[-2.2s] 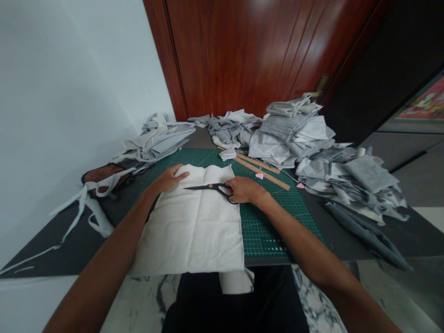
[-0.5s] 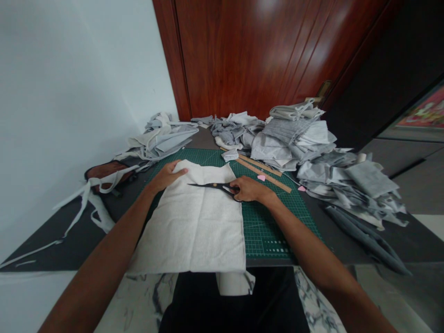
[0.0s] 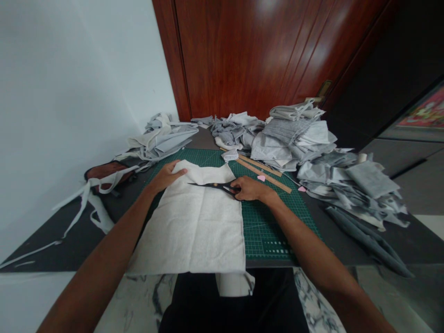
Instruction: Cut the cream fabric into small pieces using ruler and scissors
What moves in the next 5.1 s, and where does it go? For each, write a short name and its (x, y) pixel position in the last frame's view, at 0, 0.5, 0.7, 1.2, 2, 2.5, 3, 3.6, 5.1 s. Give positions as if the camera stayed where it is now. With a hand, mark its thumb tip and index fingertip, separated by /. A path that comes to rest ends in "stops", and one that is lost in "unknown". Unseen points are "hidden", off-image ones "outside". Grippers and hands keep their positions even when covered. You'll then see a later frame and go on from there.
left hand: (190, 170)/(186, 169) (189, 170)/(186, 169) (189, 170)/(186, 169) (189, 170)/(186, 169) (190, 170)/(186, 170) (193, 172)/(189, 170) (200, 176)/(201, 169) stops

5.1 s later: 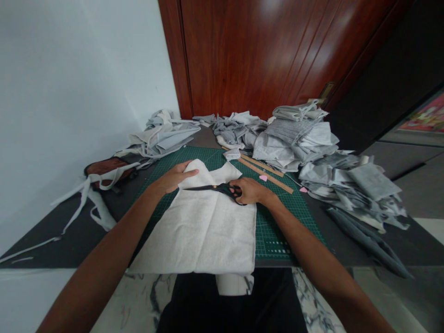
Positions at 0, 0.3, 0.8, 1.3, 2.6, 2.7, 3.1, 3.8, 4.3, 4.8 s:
left hand: (202, 172)/(202, 166) (203, 172)/(202, 166) (203, 171)/(202, 165) (204, 171)/(203, 165) (193, 165)/(195, 162) (192, 167)/(192, 159) (194, 168)/(192, 157) stops

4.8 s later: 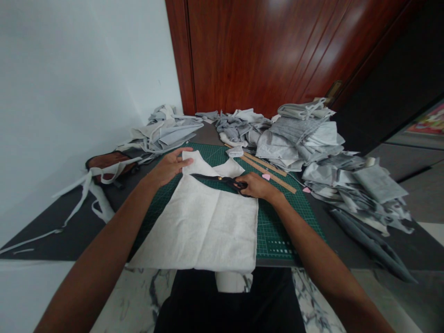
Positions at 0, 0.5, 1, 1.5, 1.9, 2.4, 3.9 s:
black scissors: (221, 179) (223, 179) (225, 183) (226, 182) (222, 185) (213, 185) (211, 187)
left hand: (196, 161)/(193, 151) (194, 160)/(192, 150) (195, 161)/(193, 150) (195, 161)/(193, 151) (198, 162)/(196, 151) (199, 166)/(200, 154) (200, 164)/(200, 161)
right hand: (242, 190)/(238, 190) (243, 189)/(241, 190) (246, 196)/(243, 194) (246, 196)/(247, 193) (243, 200)/(241, 196) (234, 200)/(233, 196) (230, 201)/(232, 198)

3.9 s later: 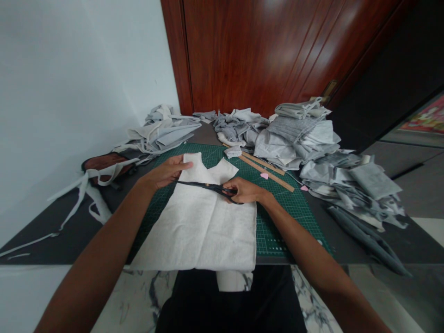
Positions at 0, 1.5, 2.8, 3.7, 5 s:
black scissors: (210, 187) (211, 183) (245, 163) (260, 162) (265, 166)
large cream fabric piece: (203, 227) (203, 227) (194, 231) (181, 187) (163, 172)
small cream fabric strip: (207, 172) (208, 172) (225, 251) (201, 163) (220, 197)
left hand: (198, 164)/(198, 161) (195, 163)/(197, 158) (225, 202)/(219, 206) (201, 140)/(197, 145) (211, 179)/(209, 173)
right hand: (229, 201)/(231, 197) (231, 198)/(227, 199) (246, 177)/(244, 176) (260, 177)/(259, 175) (255, 185)/(258, 179)

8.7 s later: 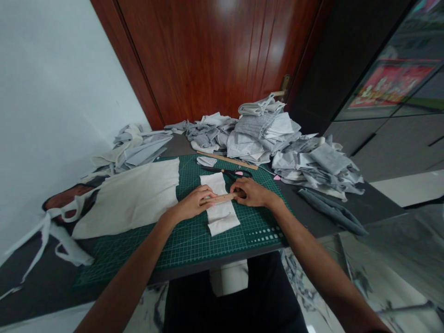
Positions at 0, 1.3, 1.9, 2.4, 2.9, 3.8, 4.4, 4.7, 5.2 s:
wooden ruler: (212, 201) (227, 197) stops
pink tailor's chalk: (277, 178) (276, 176) (247, 171) (226, 188) (211, 204) (211, 204) (219, 201) (223, 200) (231, 196)
right hand: (236, 198)/(231, 194) (275, 176)/(278, 175) (246, 170)/(245, 171) (226, 188)/(225, 188) (210, 207)/(211, 207) (211, 206)/(213, 206) (218, 203)/(219, 204) (222, 201)/(223, 202) (233, 197)/(232, 198)

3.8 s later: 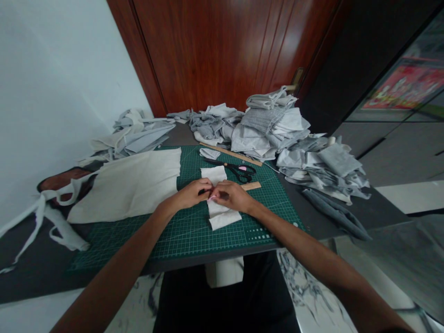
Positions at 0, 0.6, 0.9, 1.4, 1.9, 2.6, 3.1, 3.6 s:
pink tailor's chalk: (212, 197) (220, 195) (225, 194) (233, 191) (234, 191) (211, 198) (222, 195) (239, 190)
left hand: (213, 194)/(213, 198) (215, 193)/(217, 196) (213, 193)/(219, 193) (214, 193)/(219, 193) (213, 193)/(219, 193) (212, 194)/(210, 199) (213, 194)/(218, 194) (212, 193)/(220, 193)
right hand: (211, 199)/(213, 200) (218, 197)/(219, 198) (223, 195)/(224, 196) (234, 192)/(233, 192) (233, 194)/(233, 193) (210, 201)/(211, 201) (222, 196)/(223, 196) (238, 193)/(238, 194)

